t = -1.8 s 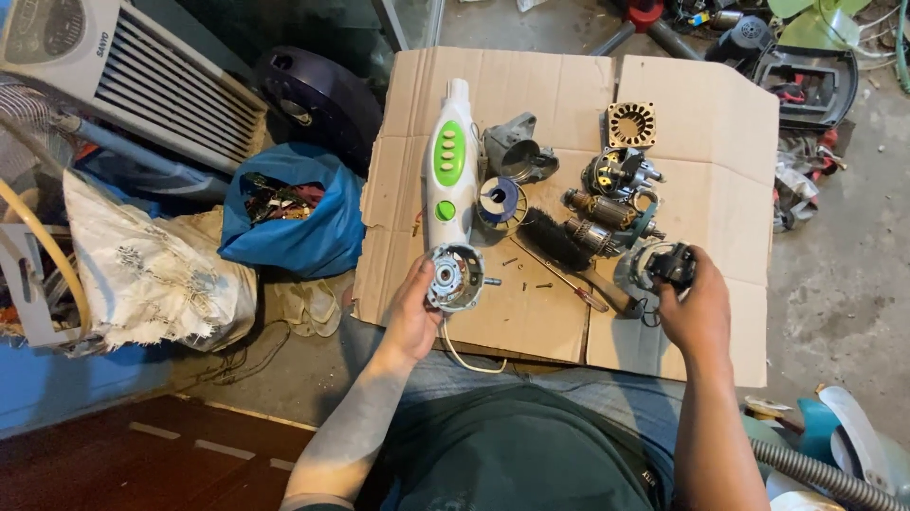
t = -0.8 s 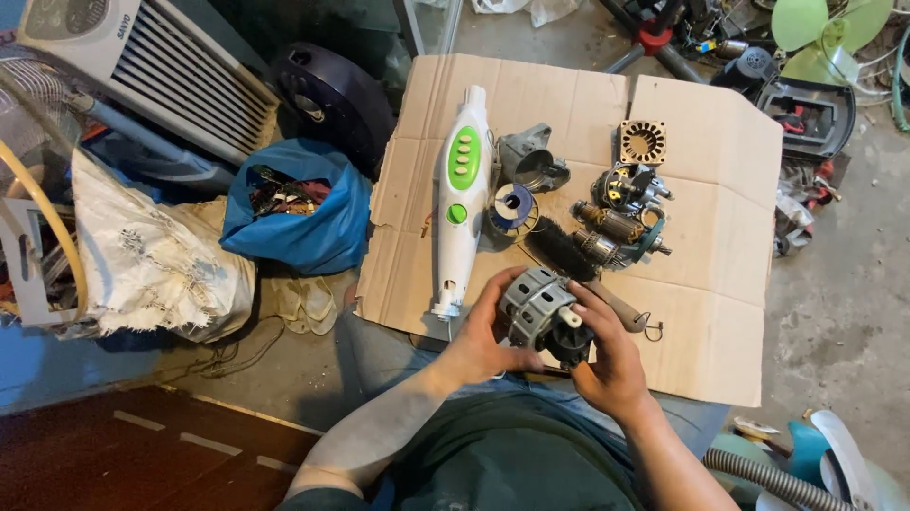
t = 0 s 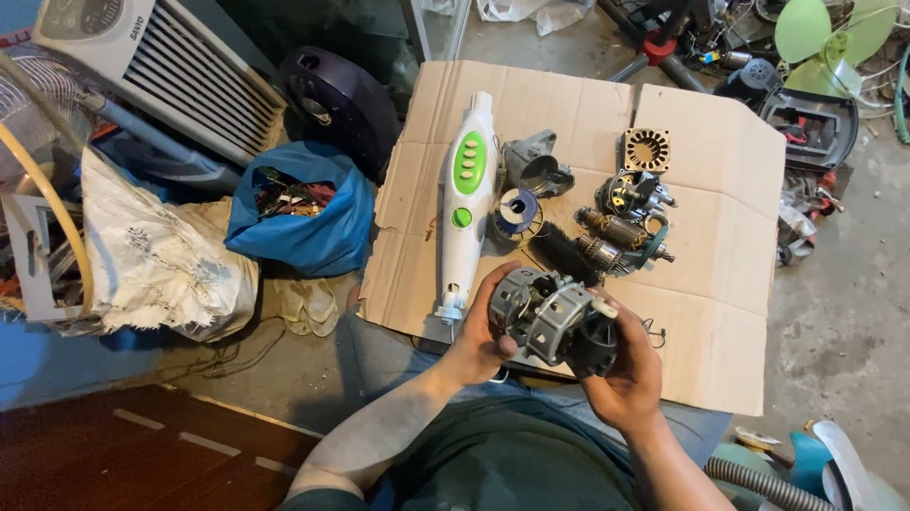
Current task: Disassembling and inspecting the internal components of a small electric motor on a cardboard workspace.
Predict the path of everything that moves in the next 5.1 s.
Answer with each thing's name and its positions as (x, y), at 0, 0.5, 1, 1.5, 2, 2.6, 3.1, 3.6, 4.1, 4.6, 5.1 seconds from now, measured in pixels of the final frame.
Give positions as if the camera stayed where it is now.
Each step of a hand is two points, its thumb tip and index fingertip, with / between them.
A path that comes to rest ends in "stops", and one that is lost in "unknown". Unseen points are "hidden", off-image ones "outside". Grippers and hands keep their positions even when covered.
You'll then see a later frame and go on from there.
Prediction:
motor housing half with black gearbox: (576, 331) (559, 330) (559, 331) (559, 341) (549, 338) (536, 340) (536, 338) (553, 343) stops
left hand: (517, 353)/(520, 265) (540, 386)/(524, 269) (544, 381)/(527, 270) (546, 390)/(529, 276) (541, 389)/(526, 277) (534, 379)/(514, 283) (497, 321)/(514, 273) (506, 319)/(517, 270) (508, 322)/(535, 276) (511, 320)/(537, 276) (519, 321)/(540, 274)
right hand: (574, 359)/(604, 304) (567, 363)/(578, 301) (568, 360)/(581, 303) (568, 365)/(582, 316) (566, 371)/(561, 318) (552, 374)/(543, 327) (558, 372)/(539, 316) (528, 378)/(578, 316) (531, 376)/(573, 315) (531, 374)/(565, 313) (527, 371)/(559, 316)

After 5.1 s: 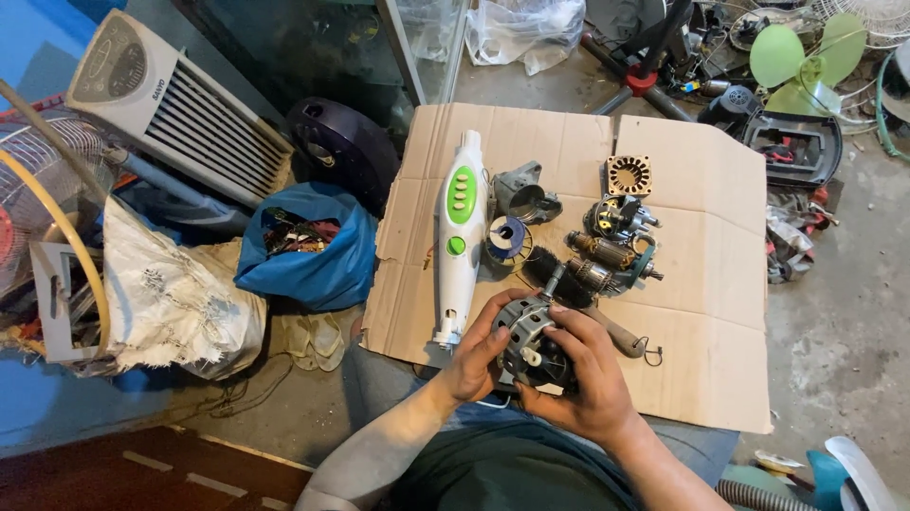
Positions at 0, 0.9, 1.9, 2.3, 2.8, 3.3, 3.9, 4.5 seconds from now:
silver motor housing half with stator: (516, 321) (504, 320) (504, 316) (503, 316) (504, 315) (501, 315) (481, 306) (484, 307)
motor housing half with black gearbox: (539, 353) (520, 351) (518, 346) (518, 344) (519, 343) (512, 341) (492, 328) (494, 333)
left hand: (508, 335)/(528, 290) (516, 382)/(514, 296) (531, 389)/(513, 290) (534, 383)/(511, 291) (534, 383)/(512, 291) (532, 377)/(509, 291) (513, 361)/(486, 278) (510, 369)/(480, 283)
right hand: (521, 385)/(548, 329) (506, 383)/(524, 325) (502, 387)/(527, 319) (502, 386)/(525, 316) (502, 385)/(524, 316) (498, 383)/(521, 317) (564, 321)/(581, 274) (562, 323)/(557, 319)

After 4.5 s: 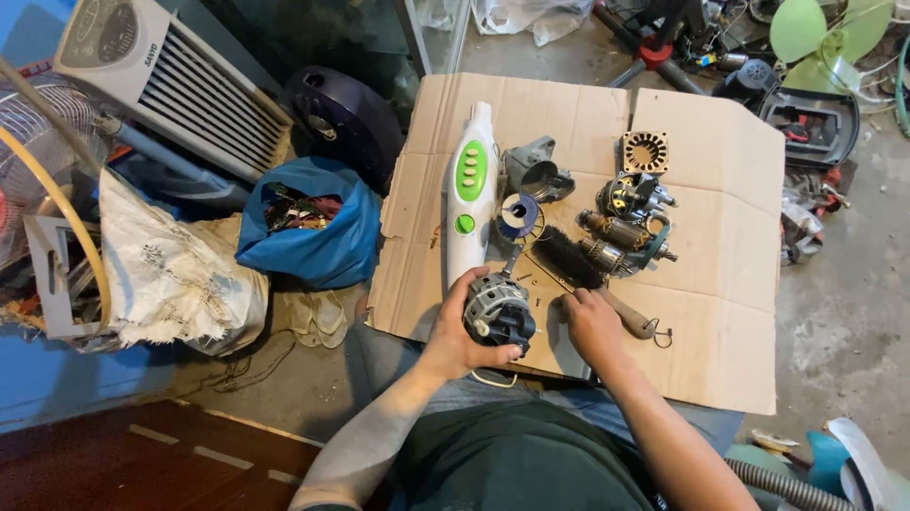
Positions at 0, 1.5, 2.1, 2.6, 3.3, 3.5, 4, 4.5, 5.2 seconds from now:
silver motor housing half with stator: (493, 295) (535, 309) (512, 296) (517, 303) (529, 312) (537, 315) (537, 317) (538, 311) (548, 299)
motor housing half with black gearbox: (503, 322) (543, 346) (523, 335) (520, 346) (532, 353) (539, 357) (540, 354) (541, 343) (542, 327)
left hand: (520, 359)/(489, 270) (562, 366)/(544, 284) (537, 368)/(510, 299) (531, 381)/(506, 310) (525, 400)/(515, 309) (534, 394)/(529, 312) (537, 389)/(536, 311) (537, 372)/(545, 299) (539, 314)/(551, 301)
right hand: (569, 310)/(565, 305) (546, 326)/(555, 312) (579, 289)/(576, 278) (546, 300)/(544, 286) (606, 281)/(592, 278) (580, 319)/(575, 298) (553, 323)/(559, 318) (556, 317)/(557, 314) (548, 312)/(557, 311)

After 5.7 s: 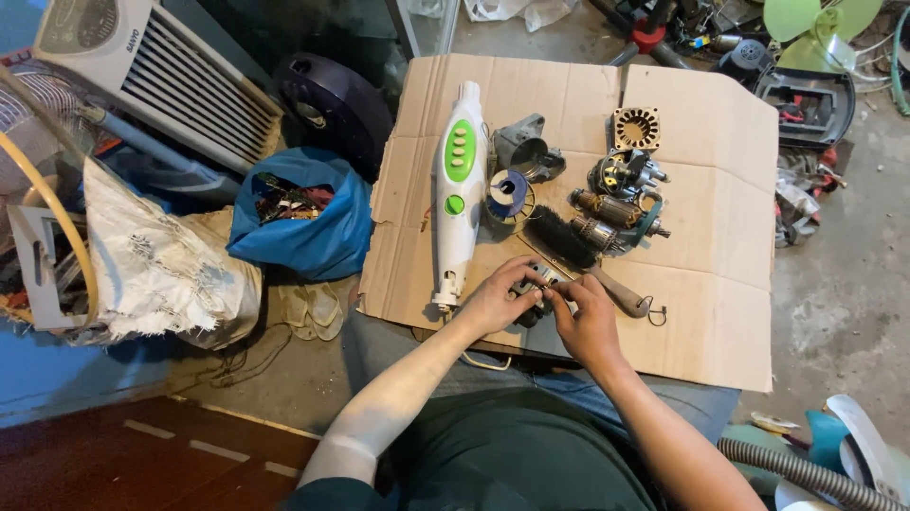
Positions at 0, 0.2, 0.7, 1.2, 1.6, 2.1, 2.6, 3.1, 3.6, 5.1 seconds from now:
right hand: (545, 293)/(551, 293) (548, 296)/(555, 296) (560, 306)/(556, 302) (565, 294)/(563, 286) (563, 301)/(557, 296) (566, 299)/(557, 289) (563, 302)/(557, 288) (564, 298)/(559, 294) (565, 299)/(562, 293) (559, 282)/(560, 292)

